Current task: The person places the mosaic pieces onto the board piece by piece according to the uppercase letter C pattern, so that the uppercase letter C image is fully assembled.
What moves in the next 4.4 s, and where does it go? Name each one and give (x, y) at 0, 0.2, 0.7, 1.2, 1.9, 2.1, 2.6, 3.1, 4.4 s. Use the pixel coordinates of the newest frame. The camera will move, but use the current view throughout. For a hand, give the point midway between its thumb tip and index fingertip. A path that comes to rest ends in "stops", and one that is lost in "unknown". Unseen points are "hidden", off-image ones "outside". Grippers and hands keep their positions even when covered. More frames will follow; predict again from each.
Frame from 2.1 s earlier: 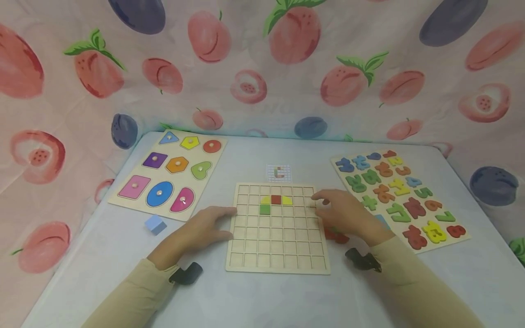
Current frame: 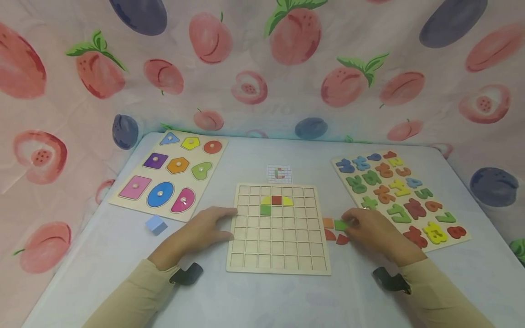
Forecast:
green square mosaic tile: (340, 225) (340, 224) (340, 222) (329, 218) (298, 219) (289, 218) (276, 218) (269, 220) (265, 221)
right hand: (344, 225) (344, 225) (344, 223) (332, 218) (303, 218) (294, 217) (281, 217) (275, 218) (272, 220)

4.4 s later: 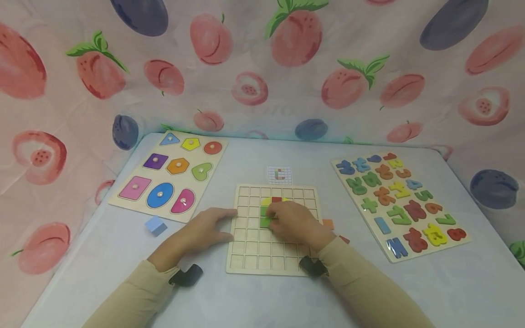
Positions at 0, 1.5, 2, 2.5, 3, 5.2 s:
right hand: (272, 221) (268, 218) (286, 214) (311, 216) (324, 219) (328, 236)

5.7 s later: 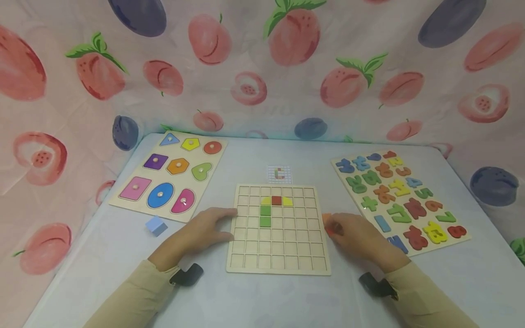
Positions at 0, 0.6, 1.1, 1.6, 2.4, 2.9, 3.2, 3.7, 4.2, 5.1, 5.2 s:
red quarter-circle mosaic tile: (332, 229) (332, 228) (332, 228) (331, 228) (329, 227) (330, 225) (321, 224) (298, 226) (279, 229) (266, 234) (266, 233)
right hand: (327, 231) (330, 229) (332, 228) (333, 224) (327, 226) (329, 223) (321, 223) (297, 227) (279, 229) (267, 233) (267, 233)

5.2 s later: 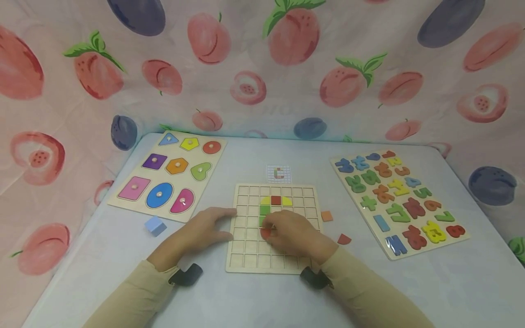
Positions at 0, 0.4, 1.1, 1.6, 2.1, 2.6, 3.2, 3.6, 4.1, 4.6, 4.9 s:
right hand: (266, 233) (267, 233) (267, 231) (268, 232) (283, 226) (306, 220) (324, 218) (330, 218) stops

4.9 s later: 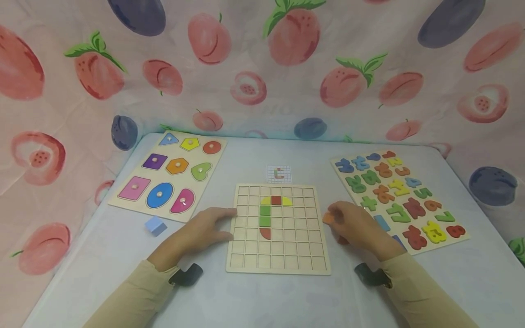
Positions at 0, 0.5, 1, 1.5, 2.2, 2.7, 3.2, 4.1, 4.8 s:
orange square mosaic tile: (328, 219) (323, 219) (311, 224) (299, 227) (284, 231) (279, 234) stops
right hand: (329, 216) (325, 217) (314, 222) (300, 224) (287, 228) (282, 231) (280, 231) (279, 231) (302, 224)

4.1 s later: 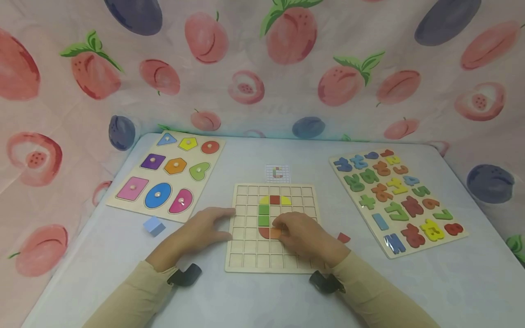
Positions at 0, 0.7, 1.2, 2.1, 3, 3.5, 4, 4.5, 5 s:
red quarter-circle mosaic tile: (343, 238) hidden hidden (342, 237) (337, 231) (330, 228) (313, 229) (302, 228) (292, 228)
right hand: (278, 230) (301, 223) (330, 228) (342, 237) (331, 234) (324, 231) (308, 231) (297, 230) (289, 230)

